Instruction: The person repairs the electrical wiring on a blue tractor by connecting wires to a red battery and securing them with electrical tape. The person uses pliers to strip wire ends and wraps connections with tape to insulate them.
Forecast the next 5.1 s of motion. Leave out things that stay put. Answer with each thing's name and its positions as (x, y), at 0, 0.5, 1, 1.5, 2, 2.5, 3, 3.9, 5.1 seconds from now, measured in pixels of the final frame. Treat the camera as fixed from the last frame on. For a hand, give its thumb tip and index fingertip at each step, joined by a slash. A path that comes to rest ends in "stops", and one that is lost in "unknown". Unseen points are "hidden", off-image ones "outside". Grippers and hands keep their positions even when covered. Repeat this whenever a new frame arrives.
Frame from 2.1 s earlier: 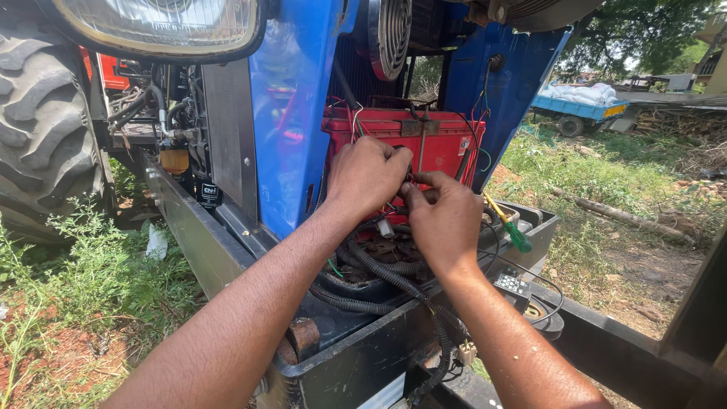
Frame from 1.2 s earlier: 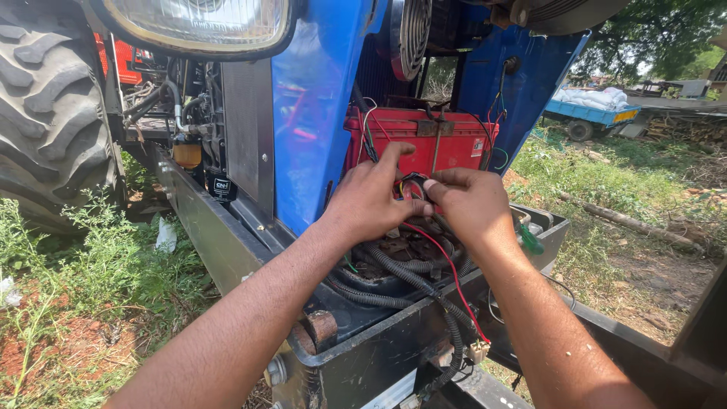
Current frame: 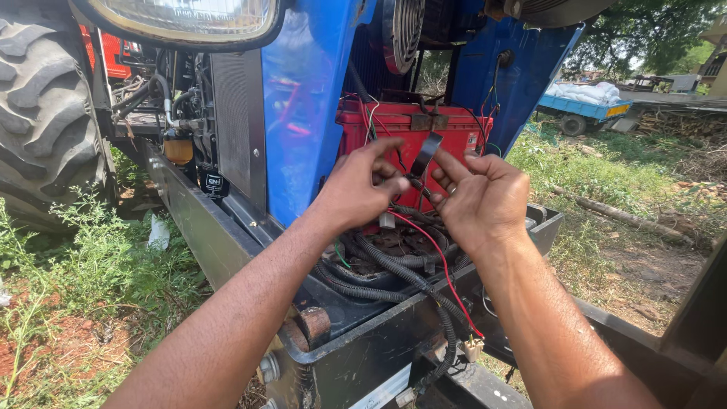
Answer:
black electrical tape roll: (426, 155) (403, 160) (411, 194) (400, 193) (390, 184) (389, 186) (397, 196) (406, 167) (406, 209)
wiring harness with red wire and white connector: (437, 291) (417, 288) (433, 296) stops
left hand: (406, 187)/(398, 150) (410, 154)/(398, 173) (386, 198)/(402, 153) (411, 232)/(401, 175) (405, 206)/(391, 162) (404, 196)/(396, 168) (387, 173)/(389, 180) (412, 175)/(388, 192) (394, 194)/(391, 192)
right hand: (472, 159)/(463, 150) (416, 195)/(431, 166) (415, 194)/(408, 202) (411, 194)/(402, 197) (400, 220)/(401, 201) (411, 205)/(410, 192) (400, 219)/(402, 209) (403, 210)/(410, 190) (418, 210)/(421, 186)

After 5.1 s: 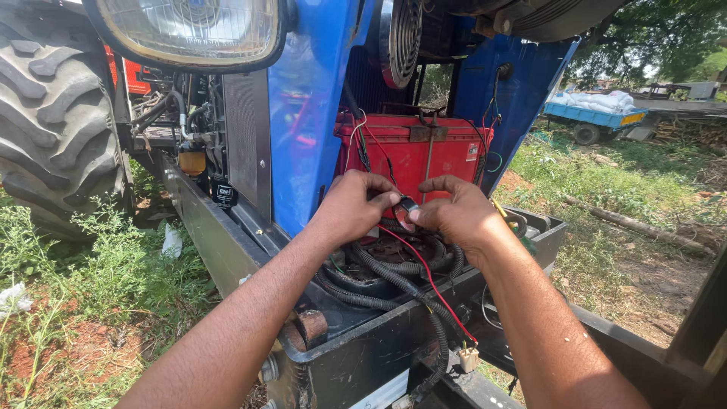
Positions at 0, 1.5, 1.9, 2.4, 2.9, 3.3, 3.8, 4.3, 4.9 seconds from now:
black electrical tape roll: (404, 212) (408, 215) (423, 205) (426, 194) (416, 217) (411, 230) (434, 202) (485, 314) hidden
left hand: (392, 198)/(391, 197) (401, 198)/(407, 188) (418, 230)/(405, 189) (419, 216)/(392, 202) (400, 209)/(406, 199) (402, 211)/(408, 205) (408, 198)/(388, 191) (396, 230)/(402, 215) (409, 196)/(407, 209)
right hand: (415, 214)/(420, 190) (432, 197)/(431, 191) (437, 172)/(424, 184) (429, 179)/(428, 185) (415, 168)/(422, 198) (402, 211)/(398, 224) (414, 209)/(402, 211) (460, 307)/(474, 291) outside/(492, 352)

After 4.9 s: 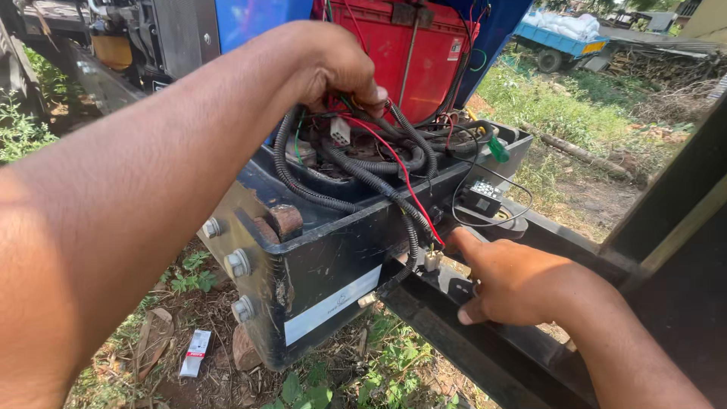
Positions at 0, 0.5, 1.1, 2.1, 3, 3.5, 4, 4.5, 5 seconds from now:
black electrical tape roll: hidden hidden hidden hidden (414, 281) (358, 309) (326, 299) (344, 322) (340, 328)
wiring harness with red wire and white connector: (409, 207) (409, 207) (404, 209) (376, 230) (366, 227) (336, 233) (334, 240) (330, 244) (339, 233)
left hand: (386, 95)/(382, 111) (398, 98)/(389, 79) (384, 108)/(377, 73) (397, 311)/(374, 283) (343, 278)/(358, 271) (324, 300)/(318, 282) (303, 303)/(315, 298) (299, 322)/(299, 321) (323, 337)/(320, 306)
right hand: (455, 315)/(461, 250) (454, 331)/(456, 250) (462, 292)/(454, 252) (400, 297)/(406, 309) (420, 274)/(394, 259) (361, 320)/(366, 287) (340, 300)/(346, 278) (361, 328)/(364, 297) (361, 330)/(351, 298)

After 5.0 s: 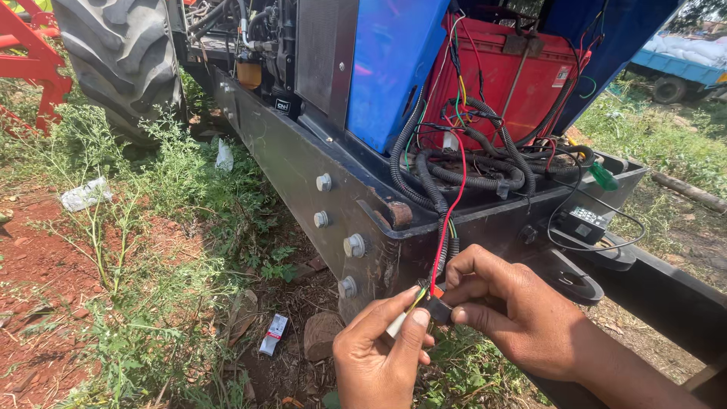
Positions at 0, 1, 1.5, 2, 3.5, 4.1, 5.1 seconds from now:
black electrical tape roll: (437, 309) (440, 309) (450, 290) (442, 292) (442, 299) (439, 282) (470, 272)
wiring harness with red wire and white connector: (443, 227) (448, 225) (459, 222) (459, 224) (452, 220) (454, 217) (470, 213)
left hand: (421, 314)/(418, 289) (418, 309)/(419, 295) (477, 327)/(458, 315) (434, 282)/(447, 318) (424, 300)/(419, 288) (468, 324)/(435, 310) (484, 327)/(465, 299)
right hand: (457, 314)/(449, 284) (455, 319)/(449, 297) (492, 300)/(476, 253) (484, 306)/(484, 249) (445, 307)/(442, 252) (505, 255)/(473, 230) (512, 252)/(491, 224)

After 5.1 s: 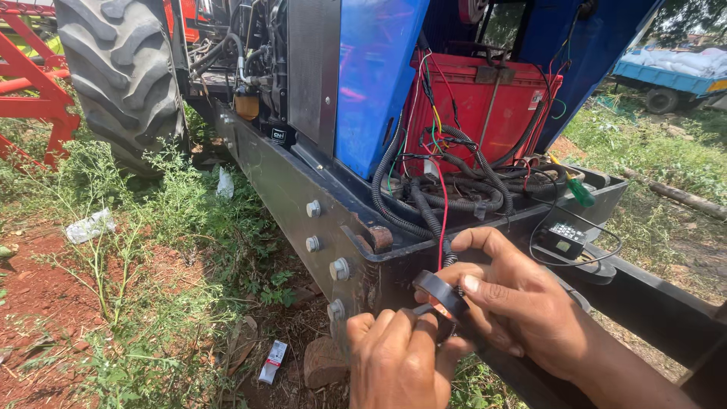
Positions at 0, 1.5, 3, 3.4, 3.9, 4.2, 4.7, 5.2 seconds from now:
black electrical tape roll: (441, 294) (443, 323) (542, 318) (543, 325) (536, 335) (530, 321) stops
wiring harness with red wire and white connector: (440, 236) (448, 246) (447, 246) (463, 248) (470, 245) (470, 245) (470, 245) (474, 256)
left hand: (458, 349)/(440, 321) (445, 315)/(451, 323) (451, 304)/(439, 290) (479, 297)/(489, 304) (498, 359)/(472, 364) (485, 368)/(461, 372) (465, 378)/(444, 378) (462, 346)/(454, 339)
right hand: (477, 274)/(460, 246) (451, 335)/(461, 295) (521, 324)/(534, 303) (522, 340)/(533, 293) (513, 341)/(527, 309) (505, 330)/(527, 301) (496, 323)/(516, 292) (499, 320)/(522, 301)

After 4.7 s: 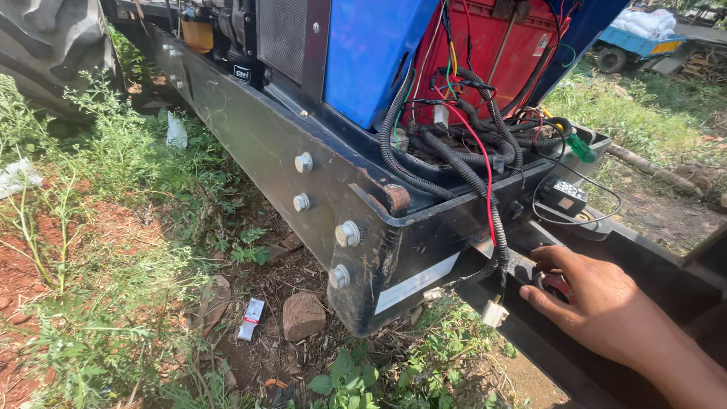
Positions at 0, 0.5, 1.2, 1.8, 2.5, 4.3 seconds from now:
black electrical tape roll: (553, 285) (562, 288) (579, 297) (579, 297) (579, 297) hidden
wiring harness with red wire and white connector: (492, 210) (497, 222) (531, 200) (534, 198) (505, 247) hidden
left hand: (516, 351)/(488, 351) (496, 315)/(482, 308) (526, 272)/(520, 251) (462, 121)/(469, 100) (477, 146)/(487, 131) unknown
right hand: (518, 290)/(535, 258) (525, 287)/(543, 267) (600, 261)/(589, 267) (625, 293)/(628, 293) (482, 173)/(490, 152) outside

